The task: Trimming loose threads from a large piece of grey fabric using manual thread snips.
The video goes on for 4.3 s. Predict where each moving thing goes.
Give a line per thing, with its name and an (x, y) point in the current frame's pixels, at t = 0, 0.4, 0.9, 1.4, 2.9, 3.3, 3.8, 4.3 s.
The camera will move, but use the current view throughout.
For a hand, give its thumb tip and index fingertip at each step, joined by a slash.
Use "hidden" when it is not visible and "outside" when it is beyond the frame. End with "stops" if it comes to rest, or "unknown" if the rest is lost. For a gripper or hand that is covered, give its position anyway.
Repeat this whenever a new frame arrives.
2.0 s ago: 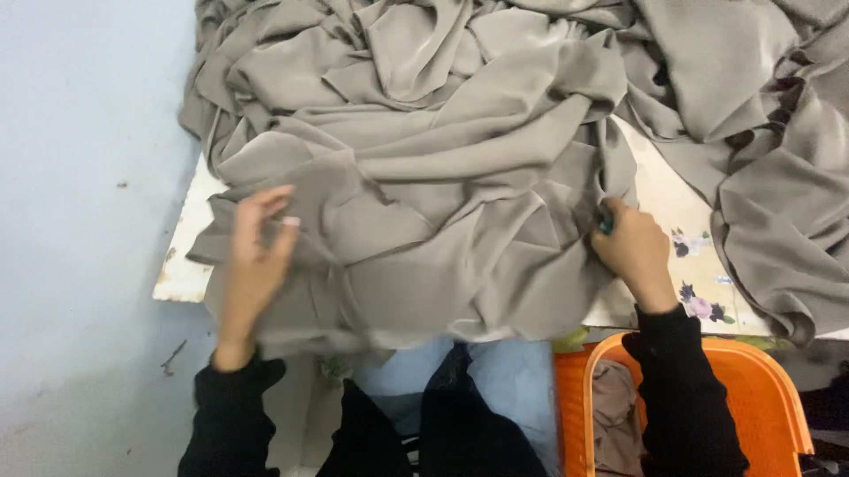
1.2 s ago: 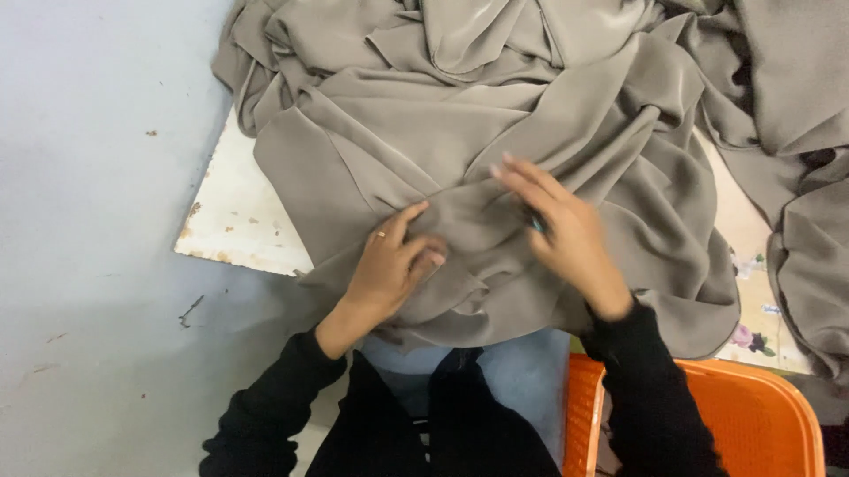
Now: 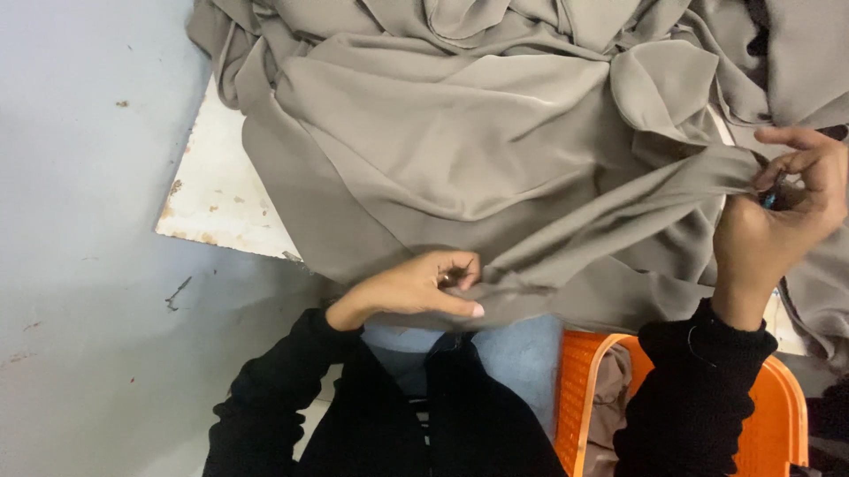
teal and black thread snips: (769, 199) (779, 212) (701, 203) (834, 229) (650, 270) (584, 282) (579, 289) (587, 311)
left hand: (481, 312)/(457, 289) (471, 264)/(477, 224) (501, 280)/(510, 255) (395, 211)/(386, 229) (493, 236)/(497, 214) (502, 248)/(505, 227) (493, 247)/(495, 226) (501, 265)/(486, 268)
right hand: (765, 199)/(783, 191) (746, 180)/(788, 179) (637, 177)/(651, 182) (802, 178)/(799, 182) (622, 255)/(647, 244) (563, 274)/(578, 261) (554, 281)/(575, 255) (534, 287)/(538, 286)

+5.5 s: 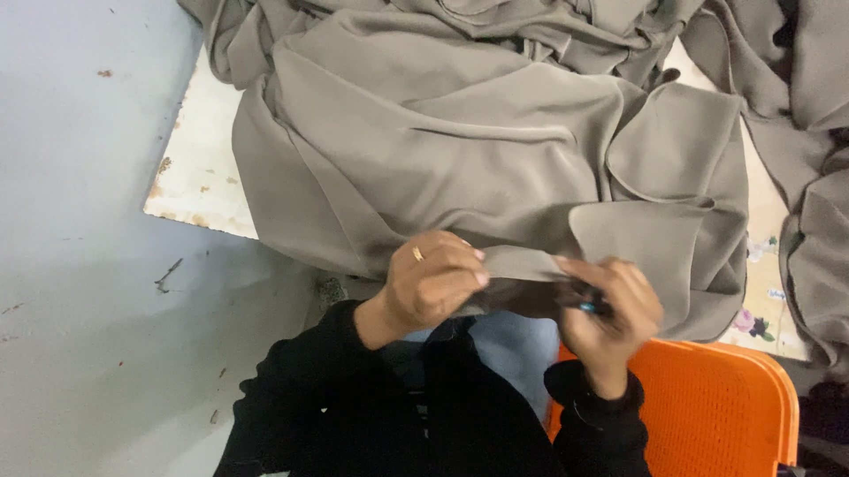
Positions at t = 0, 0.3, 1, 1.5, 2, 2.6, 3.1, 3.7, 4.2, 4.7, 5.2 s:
teal and black thread snips: (588, 302) (602, 307) (578, 305) (571, 321) (556, 314) (608, 307) (597, 313) (554, 294) (582, 302) (613, 310) (617, 307)
left hand: (501, 269)/(479, 282) (465, 260)/(469, 268) (487, 277)/(486, 301) (511, 284)/(513, 294) (507, 301)/(511, 311) (512, 322)/(499, 257) (497, 276)/(505, 228) (500, 285)/(511, 232) (505, 295)/(506, 220) (512, 309)/(501, 219) (468, 259)/(484, 282)
right hand: (565, 267)/(559, 262) (576, 270)/(585, 269) (558, 288)/(566, 252) (558, 274)/(555, 286) (533, 309)/(553, 305) (571, 297)/(574, 303) (557, 302)/(584, 282) (556, 290)/(562, 284) (561, 296)/(576, 281) (570, 330)/(570, 271) (573, 290)/(583, 292)

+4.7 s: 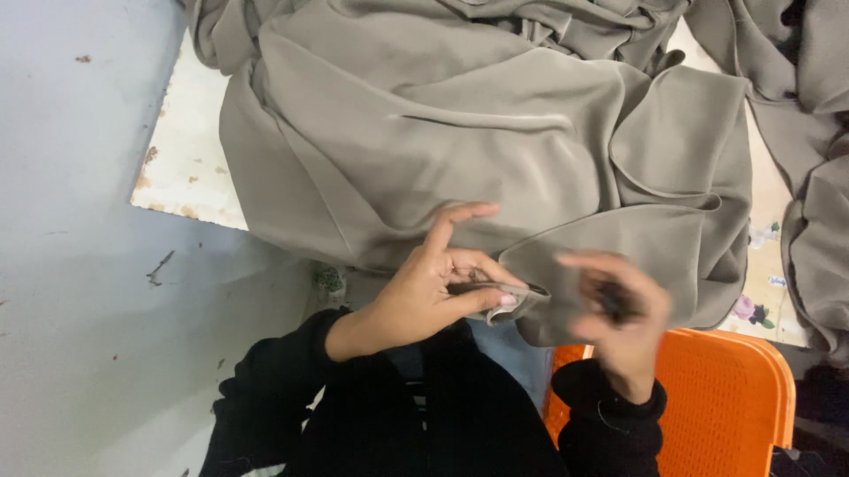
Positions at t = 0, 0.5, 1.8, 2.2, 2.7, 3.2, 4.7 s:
teal and black thread snips: (610, 301) (614, 297) (553, 292) (545, 291) (544, 307) (568, 308) (568, 276)
left hand: (507, 301)/(496, 209) (462, 251)/(478, 274) (504, 284)/(457, 278) (500, 283)/(457, 284) (500, 290)/(469, 296) (485, 264)/(467, 292) (509, 282)/(482, 291)
right hand: (566, 321)/(567, 261) (569, 280)/(580, 283) (542, 285)/(553, 280) (541, 281)/(548, 282) (497, 286)/(502, 281) (538, 305)/(563, 283) (526, 273)/(534, 250)

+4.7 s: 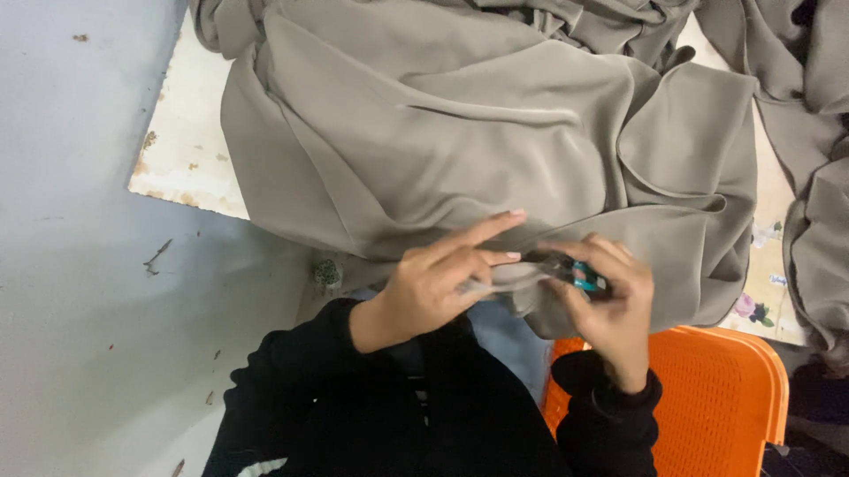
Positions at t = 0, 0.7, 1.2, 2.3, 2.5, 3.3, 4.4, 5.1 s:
teal and black thread snips: (576, 274) (568, 273) (546, 264) (547, 278) (541, 279) (610, 294) (577, 275) (553, 277)
left hand: (519, 279)/(491, 287) (517, 283)/(464, 260) (510, 283)/(457, 259) (509, 281)/(466, 260) (512, 294)/(475, 272) (512, 290)/(449, 267) (472, 242)/(465, 235) (478, 249)/(498, 236)
right hand: (533, 270)/(542, 248) (555, 270)/(574, 252) (553, 261)/(558, 253) (556, 282)/(564, 268) (541, 288)/(561, 268) (588, 268)/(581, 278) (568, 273)/(582, 261) (556, 281)/(567, 263)

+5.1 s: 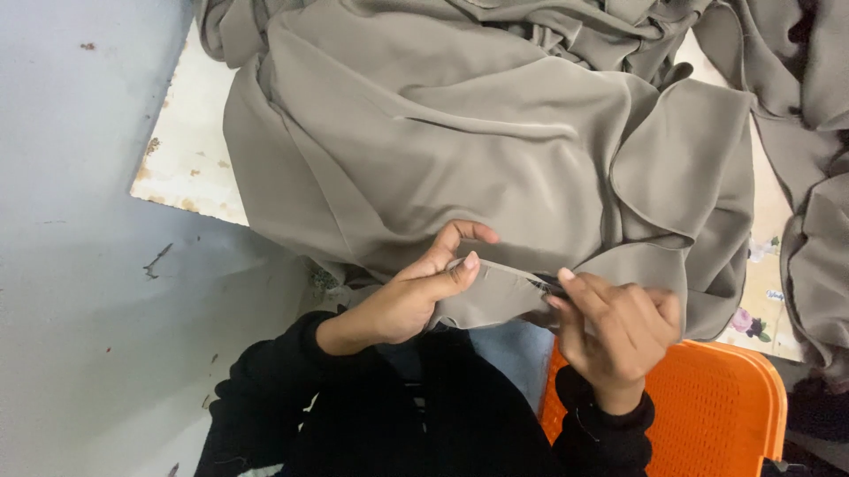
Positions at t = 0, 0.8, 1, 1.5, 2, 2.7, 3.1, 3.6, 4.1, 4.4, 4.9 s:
teal and black thread snips: (552, 286) (548, 289) (547, 290) (538, 291) (529, 288) (564, 300) (539, 293) (525, 290) (613, 309) (581, 307) (552, 298)
left hand: (478, 258)/(497, 245) (477, 264)/(502, 251) (475, 267)/(502, 251) (480, 272)/(506, 254) (481, 277)/(505, 254) (489, 273)/(497, 214) (496, 285)/(510, 223) (491, 280)/(513, 223) (482, 298)/(476, 303) (493, 285)/(453, 275) (509, 309)/(473, 278)
right hand: (554, 291)/(566, 272) (553, 297)/(567, 281) (551, 296)/(562, 282) (547, 298)/(555, 280) (544, 280)/(547, 282) (555, 296)/(570, 282) (541, 295)/(549, 278) (533, 293)/(542, 278) (576, 283)/(583, 286) (561, 284)/(554, 277) (542, 297)/(559, 278)

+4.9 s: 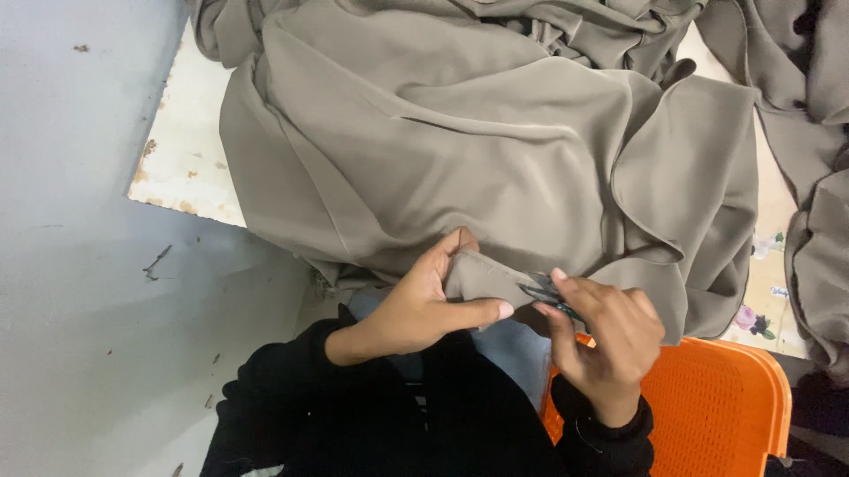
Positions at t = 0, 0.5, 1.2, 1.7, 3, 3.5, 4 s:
teal and black thread snips: (552, 298) (541, 286) (534, 287) (556, 303) (538, 299) (532, 295) (523, 298)
left hand: (508, 310)/(472, 278) (506, 310)/(470, 279) (506, 317)/(463, 287) (486, 271)/(461, 283) (490, 277)/(517, 284) (487, 280)/(504, 235) (488, 285)/(509, 233)
right hand: (541, 297)/(559, 278) (555, 288)/(561, 280) (541, 296)/(555, 282) (543, 299)/(564, 280) (545, 299)/(551, 281) (538, 300)/(548, 283) (532, 301)/(540, 284)

